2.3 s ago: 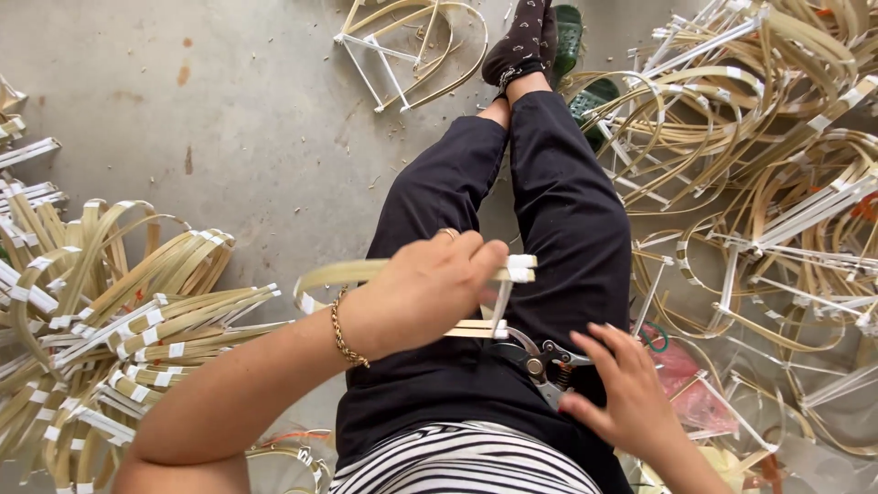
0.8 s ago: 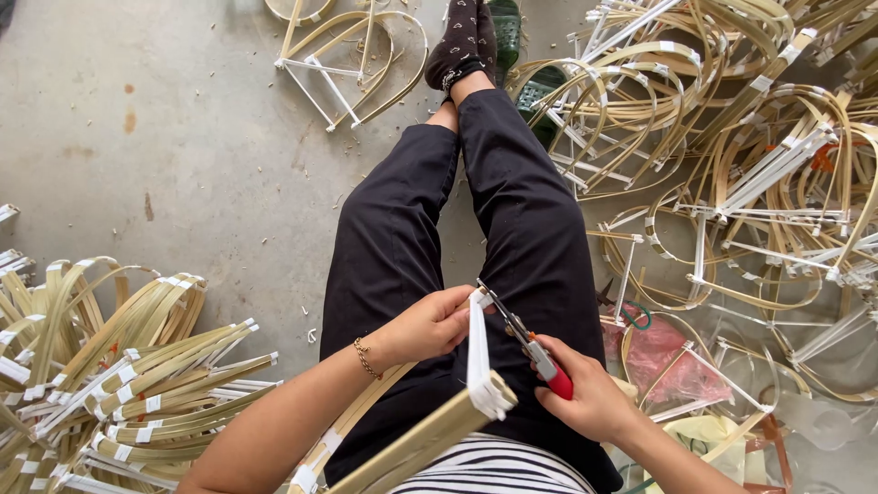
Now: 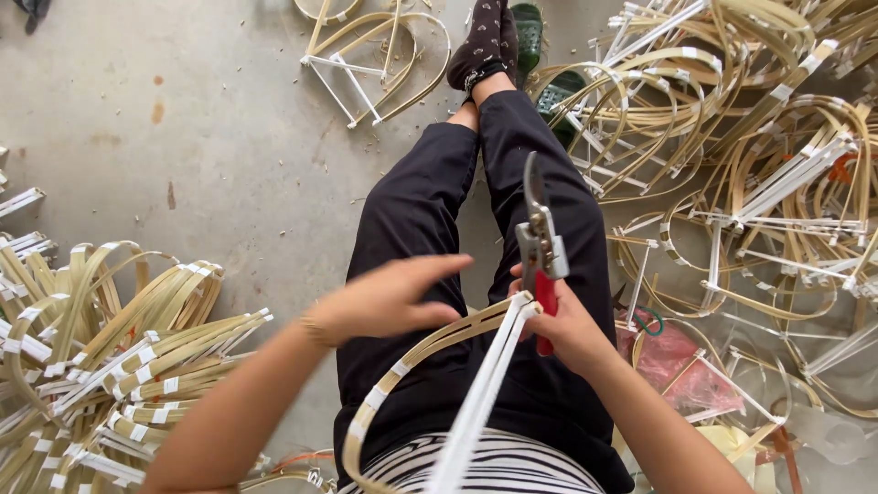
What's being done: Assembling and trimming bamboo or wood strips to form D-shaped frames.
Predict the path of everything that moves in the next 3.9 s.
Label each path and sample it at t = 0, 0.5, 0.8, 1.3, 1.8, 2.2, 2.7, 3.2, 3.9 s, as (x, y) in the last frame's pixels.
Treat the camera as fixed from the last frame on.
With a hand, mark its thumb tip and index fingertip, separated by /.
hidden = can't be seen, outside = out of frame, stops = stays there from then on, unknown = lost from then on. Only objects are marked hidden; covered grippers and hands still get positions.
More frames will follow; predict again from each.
red-handled pruning shears: (540, 254) (575, 337) (586, 319) (558, 347) (575, 342) (564, 355) (549, 331) (570, 331) (553, 385)
D-shaped bamboo frame with white crossbar: (432, 391) (441, 384) (411, 389) (441, 397) (436, 399) (446, 399) (450, 393) (451, 299) (632, 268)
left hand: (458, 316)/(474, 259) (508, 287)/(527, 290) (492, 276)/(504, 296) (505, 305)/(512, 312) (496, 300)/(513, 295) (498, 311)/(515, 310) (497, 296)/(510, 300) (452, 192)/(469, 176) (480, 269)/(499, 219)
right hand: (521, 316)/(516, 272) (604, 381)/(595, 334) (618, 363)/(624, 321) (552, 398)/(555, 383) (568, 406)/(556, 351) (567, 413)/(559, 334) (548, 361)/(548, 322) (585, 383)/(579, 318) (606, 308)/(602, 281)

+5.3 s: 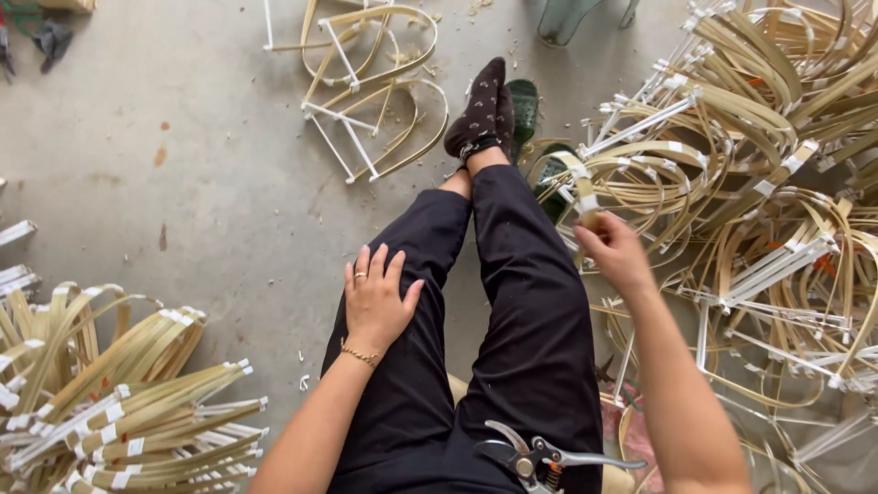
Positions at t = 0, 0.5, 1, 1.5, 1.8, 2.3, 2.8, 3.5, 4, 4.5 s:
red-handled pruning shears: (538, 462) (538, 462) (538, 462) (538, 462) (538, 462) (538, 462) (538, 462) (538, 462) (538, 462) (595, 431)
D-shaped bamboo frame with white crossbar: (583, 199) (543, 301) (590, 331) (570, 329) (508, 366) (498, 379) (358, 433) (344, 464) (365, 421) (347, 361)
left hand: (420, 283)/(398, 253) (452, 308)/(467, 296) (442, 343)/(439, 301) (441, 362)/(445, 318) (434, 328)/(425, 294) (420, 294)/(415, 279) (438, 405)/(449, 381) (465, 459)/(448, 443) (478, 392)/(456, 372) (408, 296)/(425, 267)
right hand: (577, 232)/(578, 225) (558, 415)/(603, 373) (586, 349)/(594, 312) (581, 345)/(580, 312) (589, 364)/(574, 326) (577, 407)/(566, 358) (589, 393)/(574, 363) (492, 436)/(523, 454) (530, 403)/(521, 418) (621, 479)/(613, 425)

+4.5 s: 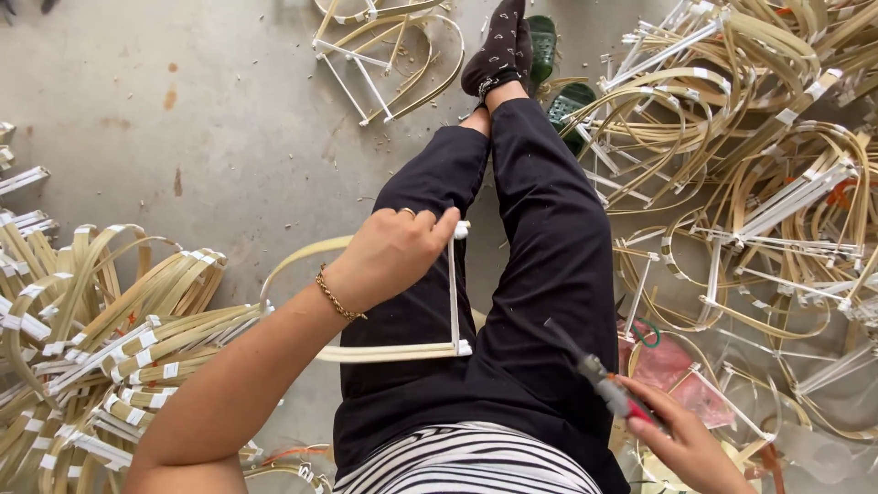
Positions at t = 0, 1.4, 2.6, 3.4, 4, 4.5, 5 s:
red-handled pruning shears: (606, 386) (556, 321) (554, 373) stops
D-shaped bamboo frame with white crossbar: (370, 292) (418, 382) (357, 102) stops
D-shaped bamboo frame with white crossbar: hidden hidden (651, 115) (571, 199) (546, 237) (537, 242) (555, 237)
left hand: (430, 240)/(449, 211) (498, 297)/(515, 296) outside (486, 231)/(481, 213) (479, 240)/(484, 216) (482, 246)/(491, 229) (481, 242)/(490, 225)
right hand: (628, 435)/(623, 385) (552, 361)/(549, 337) (657, 137)/(675, 139) (560, 323)/(554, 293) (540, 355)/(539, 308) (526, 367)/(528, 323) (544, 360)/(550, 313)

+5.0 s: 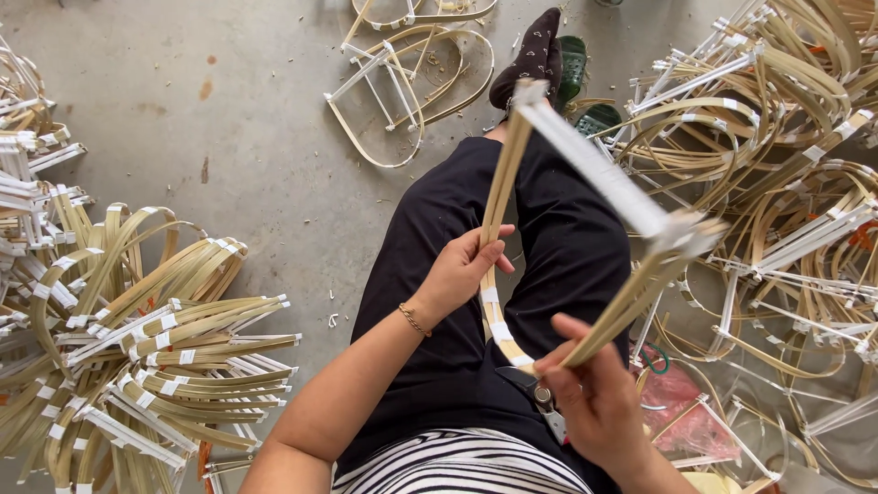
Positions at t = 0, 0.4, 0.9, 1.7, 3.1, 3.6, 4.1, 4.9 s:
D-shaped bamboo frame with white crossbar: (576, 247) (544, 222) (490, 206) (538, 229) (616, 237) (635, 257) (648, 259) (604, 214)
gray work glove with red cuff: hidden hidden (590, 349) (582, 358) (649, 144) (545, 236) (585, 213) (535, 224)
left hand: (499, 245)/(509, 228) (490, 260)/(501, 244) (511, 265)/(524, 249) (510, 275)/(517, 267) (532, 276)/(551, 248) (523, 261)/(535, 239) (530, 269)/(543, 252) (525, 257)/(533, 244)
right hand: (555, 369)/(565, 323) (733, 288)/(745, 265) (605, 347)/(599, 322) (584, 369)/(581, 351) (685, 124)/(738, 97) (560, 238)/(550, 249) (585, 232)/(568, 225) (530, 239)/(537, 202)

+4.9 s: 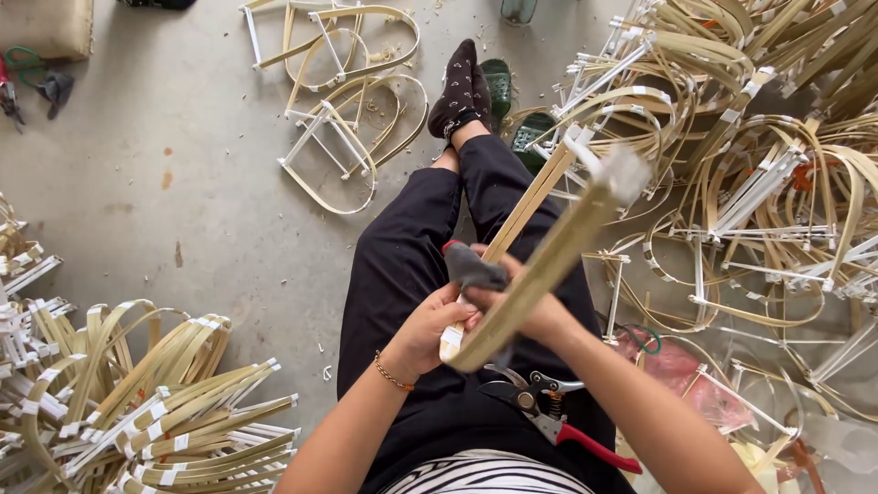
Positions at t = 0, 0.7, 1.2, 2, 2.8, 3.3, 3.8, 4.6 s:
D-shaped bamboo frame with white crossbar: (538, 247) (510, 246) (515, 267) (522, 299) (499, 272) (432, 334) (472, 346) (543, 261)
gray work glove with red cuff: (473, 272) (523, 199) (489, 261) (478, 260) (458, 273) (489, 272) (565, 277) (576, 282)
left hand: (472, 305)/(482, 287) (476, 324)/(491, 292) (472, 333)/(492, 306) (476, 311)/(484, 306) (478, 320)/(487, 314) (473, 318)/(485, 300) (476, 322)/(489, 303) (505, 328)/(504, 291)
right hand: (471, 288)/(472, 249) (522, 216)/(521, 197) (499, 272)/(500, 247) (478, 276)/(475, 255) (483, 288)/(478, 283) (502, 273)/(487, 254) (571, 263)/(562, 253) (563, 284)/(572, 265)

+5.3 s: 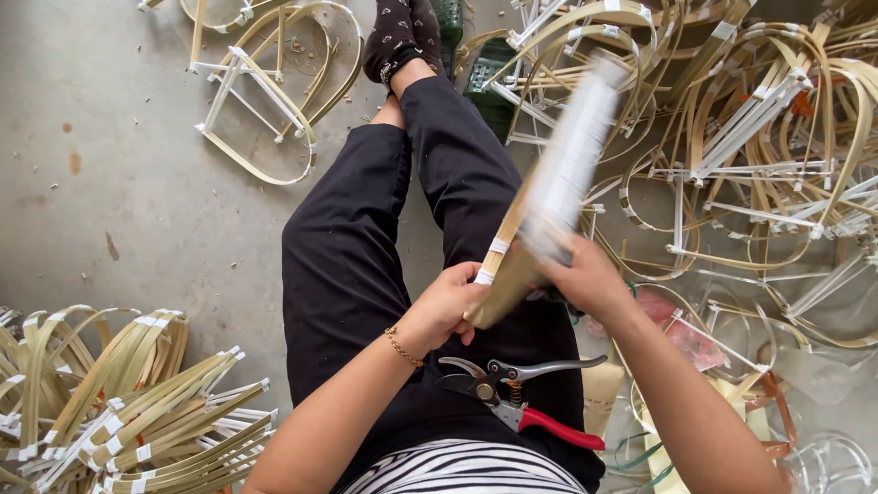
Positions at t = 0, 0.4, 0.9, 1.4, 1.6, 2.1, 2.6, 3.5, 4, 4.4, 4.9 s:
D-shaped bamboo frame with white crossbar: (542, 206) (539, 207) (521, 205) (516, 214) (478, 213) (527, 192) (480, 294) (505, 334) (482, 315) (481, 285) (510, 263)
gray work glove with red cuff: (546, 274) (510, 258) (517, 268) (524, 277) (600, 291) (645, 334) (645, 334) (645, 334) (645, 334) (645, 334) hidden
left hand: (488, 288)/(498, 282) (494, 283)/(504, 279) (495, 276)/(503, 278) (496, 279)/(503, 277) (486, 280)/(498, 273) (457, 270)/(440, 247) (399, 261)/(375, 218) (449, 271)/(467, 236) (504, 224)/(511, 220) (374, 222)/(374, 187) (423, 217)/(451, 222)
right hand: (533, 260)/(519, 248) (502, 258)/(514, 252) (493, 272)/(500, 260) (502, 280)/(515, 273) (574, 279)/(587, 286) (566, 261)/(573, 223) (546, 294)/(521, 263) (535, 298)/(519, 287) (519, 310)/(507, 292) (564, 313)/(546, 282) (579, 278)/(557, 261)

